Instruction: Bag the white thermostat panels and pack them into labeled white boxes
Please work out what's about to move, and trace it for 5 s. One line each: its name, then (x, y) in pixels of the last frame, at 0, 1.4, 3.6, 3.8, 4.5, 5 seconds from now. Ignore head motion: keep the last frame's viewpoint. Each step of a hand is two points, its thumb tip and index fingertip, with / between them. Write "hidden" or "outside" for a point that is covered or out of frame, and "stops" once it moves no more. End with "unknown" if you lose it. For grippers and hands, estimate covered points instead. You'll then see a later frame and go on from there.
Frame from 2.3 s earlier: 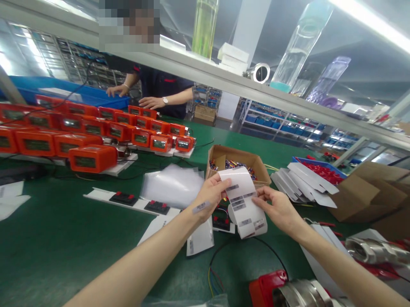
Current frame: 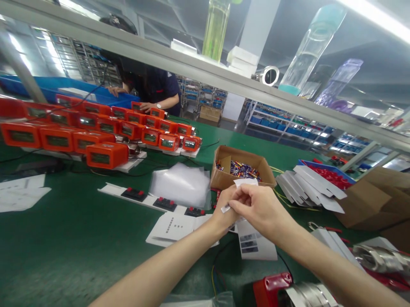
white label backing strip: (253, 235) (250, 218) stops
silver barcode sticker: hidden (157, 256) hidden hidden outside outside
silver barcode sticker: (226, 207) (163, 226) hidden outside outside outside
white cardboard box: hidden (304, 155) hidden (96, 221) (67, 254) (70, 249)
left hand: (255, 198)/(250, 198) (216, 207)/(211, 192) unknown
right hand: (233, 203)/(233, 200) (337, 180)/(333, 187) outside unknown

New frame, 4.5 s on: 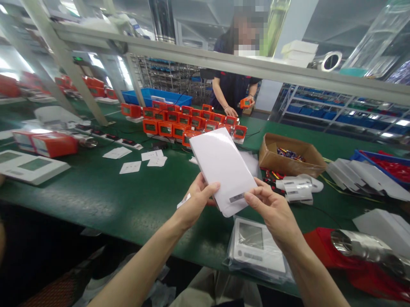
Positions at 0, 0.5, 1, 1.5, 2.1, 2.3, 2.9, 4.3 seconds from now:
silver barcode sticker: (238, 197) (236, 194) (235, 196) (217, 196) (229, 239) (216, 245) (202, 254) (209, 230)
silver barcode sticker: (184, 201) (183, 203) (183, 205) (164, 213) hidden hidden hidden (162, 257)
white cardboard box: (222, 169) (221, 168) (220, 169) (198, 168) (226, 225) (219, 226) (213, 227) (198, 214)
bagged white thermostat panel: (258, 245) (258, 245) (258, 245) (258, 245) (261, 240) (259, 238) (258, 245) (259, 235)
bagged white thermostat panel: hidden hidden hidden hidden (260, 267) (255, 260) (257, 230) (250, 227)
left hand: (221, 183)/(219, 171) (220, 184)/(217, 173) (221, 187)/(217, 173) (203, 191)/(199, 177) (216, 227)/(224, 222) (211, 229)/(219, 223) (206, 226)/(223, 221) (196, 219)/(188, 213)
right hand: (246, 195)/(245, 199) (244, 192)/(244, 197) (243, 194)/(245, 198) (261, 206)/(263, 195) (263, 250)/(271, 238) (260, 254)/(275, 234) (261, 264)/(279, 241) (269, 232)/(272, 226)

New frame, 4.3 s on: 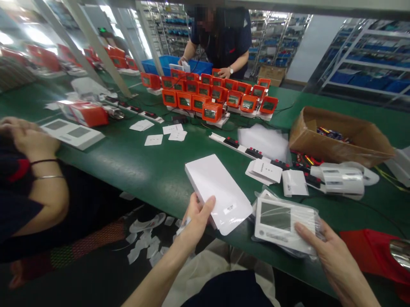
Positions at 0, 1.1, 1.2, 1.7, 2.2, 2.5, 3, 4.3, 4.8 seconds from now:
silver barcode sticker: (229, 209) (214, 231) (215, 231) (214, 218) hidden hidden hidden hidden hidden
silver barcode sticker: (183, 227) hidden hidden hidden (173, 243) (173, 237) (165, 236) (170, 209) (166, 213)
white cardboard box: (218, 192) (207, 213) (207, 213) (209, 212) (208, 200) (214, 199) (222, 199) (211, 192) (214, 195)
bagged white thermostat panel: (285, 223) (290, 242) (291, 243) (300, 252) (309, 227) hidden (209, 202) hidden hidden
left hand: (216, 197)/(208, 190) (196, 234)/(209, 225) (196, 234)/(209, 226) (196, 237)/(199, 223) (219, 211)/(211, 180) (217, 209)/(208, 178) (206, 205)/(195, 182) (203, 182)/(212, 176) (207, 180)/(195, 170)
right hand: (297, 222)/(299, 215) (312, 250)/(306, 229) (313, 252)/(307, 232) (324, 265)/(319, 241) (326, 226)/(323, 191) (263, 211)/(254, 184) (257, 197)/(257, 172) (222, 197)/(208, 177) (224, 190)/(215, 176)

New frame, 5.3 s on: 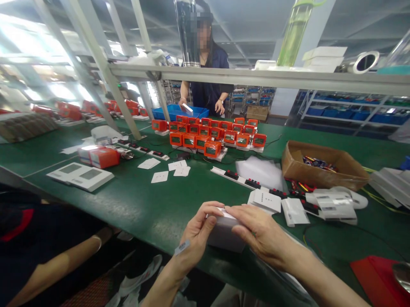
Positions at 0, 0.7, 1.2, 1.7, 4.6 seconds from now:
white cardboard box: (225, 229) (226, 227) (230, 225) (321, 263) (370, 263)
left hand: (215, 216)/(222, 217) (217, 222)/(221, 220) (251, 230)/(257, 210) unknown
right hand: (234, 229)/(224, 213) (233, 231)/(229, 210) (242, 244)/(239, 211) (354, 302)/(365, 283) outside

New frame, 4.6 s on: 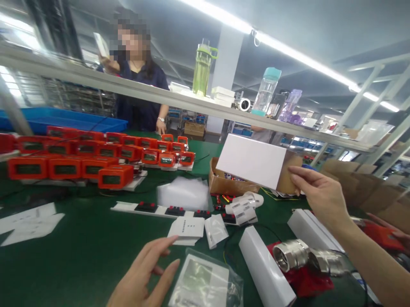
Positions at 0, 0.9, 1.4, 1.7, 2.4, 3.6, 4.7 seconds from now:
silver barcode sticker: hidden outside outside (122, 251) (128, 231) hidden hidden
white cardboard box: (255, 162) (143, 216) (144, 218) (112, 280) (118, 298) outside outside
bagged white thermostat panel: (204, 283) (204, 283) (204, 283) (204, 283) (204, 283) (200, 295) outside
left hand: (173, 261)/(172, 240) (129, 231)/(130, 212) (125, 240)/(128, 218) (111, 244)/(110, 224) (109, 253)/(112, 233) outside outside
right hand: (292, 175)/(291, 169) (77, 305)/(70, 300) outside (133, 252)/(145, 254) (130, 227)/(146, 227) outside/(214, 270) outside/(224, 298)

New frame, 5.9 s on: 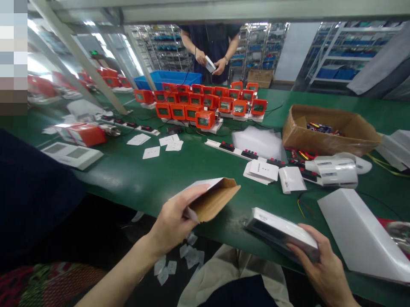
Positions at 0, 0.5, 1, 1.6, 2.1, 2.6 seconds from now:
white cardboard box: (208, 197) (210, 208) (208, 188) (221, 207) (223, 212) (223, 208)
bagged white thermostat panel: (283, 234) (282, 232) (281, 231) (303, 221) (289, 224) (264, 228)
left hand: (200, 210)/(206, 191) (201, 187)/(195, 173) (203, 194)/(193, 184) (207, 220)/(207, 218) (227, 235)/(233, 209) (231, 233)/(241, 211)

